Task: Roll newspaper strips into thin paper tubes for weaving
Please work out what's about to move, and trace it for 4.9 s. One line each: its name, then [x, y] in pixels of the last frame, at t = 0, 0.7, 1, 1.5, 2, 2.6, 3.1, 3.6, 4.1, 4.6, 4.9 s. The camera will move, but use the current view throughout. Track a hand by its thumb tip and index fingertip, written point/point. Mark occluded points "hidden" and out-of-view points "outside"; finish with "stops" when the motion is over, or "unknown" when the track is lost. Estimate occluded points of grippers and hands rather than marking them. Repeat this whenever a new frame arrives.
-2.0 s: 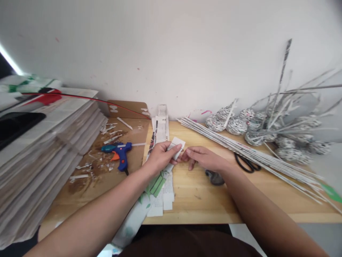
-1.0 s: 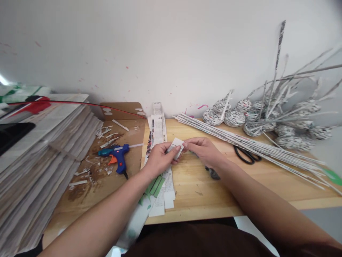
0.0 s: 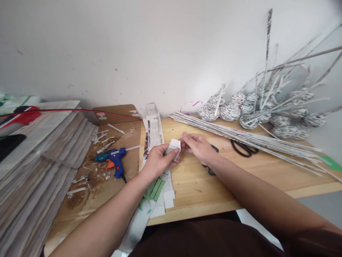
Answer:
grey cloth: [210, 168] [210, 168] [210, 168] [210, 168] [210, 168] [210, 168] [210, 168] [210, 168] [210, 168] [210, 168] [202, 157]
left hand: [181, 149]/[180, 153] [180, 147]/[178, 152] [179, 148]/[179, 152] [179, 148]/[179, 152] [179, 149]/[179, 152] [179, 147]/[178, 150] [178, 146]/[179, 151] [180, 149]/[179, 151] [179, 147]/[179, 150] [177, 145]/[177, 149] [176, 144]/[176, 148]
right hand: [182, 134]/[181, 145] [183, 134]/[185, 147] [177, 147]/[174, 144] [179, 142]/[180, 149] [177, 141]/[182, 146] [178, 144]/[175, 143] [178, 141]/[179, 148] [177, 141]/[182, 146] [178, 141]/[178, 146] [190, 138]/[191, 139] [197, 145]/[199, 148]

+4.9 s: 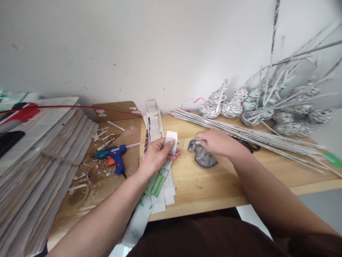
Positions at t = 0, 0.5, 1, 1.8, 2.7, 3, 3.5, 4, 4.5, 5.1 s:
grey cloth: [203, 154] [198, 155] [210, 157] [215, 147] stops
left hand: [177, 141]/[177, 145] [177, 141]/[178, 146] [177, 141]/[177, 147] [179, 144]/[180, 148] stops
right hand: [198, 142]/[200, 145] [187, 133]/[191, 133] [188, 142]/[190, 149] [180, 138]/[182, 145] [177, 140]/[179, 144] [178, 140]/[178, 144] [178, 137]/[181, 143] [180, 134]/[184, 142] [178, 139]/[180, 145] [180, 138]/[180, 145]

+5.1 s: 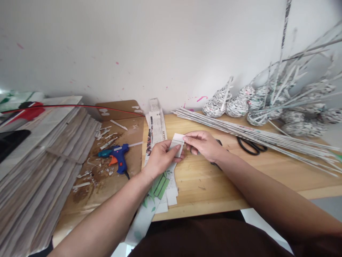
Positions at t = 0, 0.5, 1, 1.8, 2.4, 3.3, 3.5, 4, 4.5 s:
left hand: [184, 146]/[183, 149] [184, 147]/[182, 148] [183, 150]/[183, 149] [184, 145]/[183, 148] [185, 148]/[185, 155] [187, 150]/[185, 151] [187, 151]/[186, 153] [188, 150]/[189, 156] [190, 151]/[190, 157]
right hand: [183, 138]/[183, 145] [182, 137]/[184, 143] [180, 137]/[186, 143] [179, 142]/[179, 144] [178, 141]/[182, 145] [178, 143]/[180, 145] stops

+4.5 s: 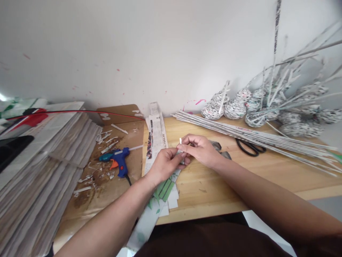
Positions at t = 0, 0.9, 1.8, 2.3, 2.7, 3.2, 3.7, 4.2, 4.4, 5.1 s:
newspaper strip with green and blue print: [161, 192] [162, 193] [161, 190] [161, 190] [162, 190] [164, 190] [164, 189] [165, 188] stops
left hand: [189, 154]/[190, 159] [190, 155]/[193, 161] [187, 152]/[189, 157] [188, 152]/[190, 155] [188, 153]/[190, 157] [191, 156]/[192, 161] [192, 157]/[193, 164] [193, 158]/[193, 164] [192, 158]/[193, 162] [194, 159]/[194, 165]
right hand: [178, 148]/[182, 148] [183, 140]/[181, 146] [179, 143]/[182, 147] [180, 142]/[178, 146] [180, 142]/[183, 146] [180, 144]/[183, 148] [179, 144]/[184, 148] [180, 146]/[186, 148] [179, 147]/[180, 150] [181, 142]/[188, 146]

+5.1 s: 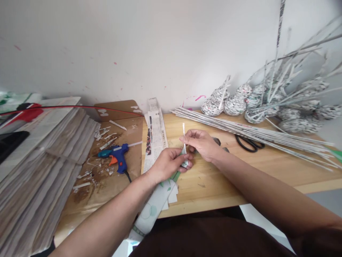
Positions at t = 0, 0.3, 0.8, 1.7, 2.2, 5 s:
left hand: [194, 155]/[194, 161] [195, 158]/[194, 163] [195, 157]/[194, 162] [195, 159]/[193, 166] [196, 158]/[194, 165] [184, 145]/[183, 145]
right hand: [180, 138]/[187, 142] [181, 137]/[188, 141] [182, 137]/[184, 141] [182, 138]/[185, 141] [181, 140]/[181, 143] unknown

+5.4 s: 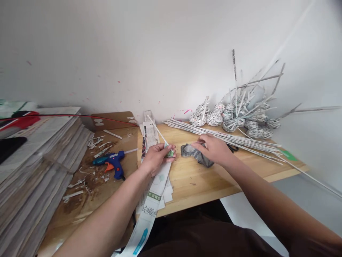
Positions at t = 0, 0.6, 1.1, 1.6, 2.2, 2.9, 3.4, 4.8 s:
newspaper strip with green and blue print: [160, 180] [161, 181] [162, 179] [163, 178] [166, 174] [169, 170] [173, 165] [172, 163]
grey cloth: [199, 155] [194, 156] [194, 156] [194, 156] [194, 156] [194, 156] [194, 156] [191, 154]
left hand: [175, 146]/[175, 148] [179, 150]/[180, 152] [182, 154]/[183, 158] [181, 153]/[182, 159] [181, 153]/[182, 158] [182, 153]/[183, 158] [182, 154]/[183, 159] [180, 151]/[181, 156]
right hand: [192, 145]/[197, 147] [179, 133]/[176, 137] [170, 142]/[173, 146] [169, 144]/[171, 147] [170, 142]/[173, 145] [170, 143]/[172, 145] [171, 141]/[174, 144] [177, 140]/[183, 148]

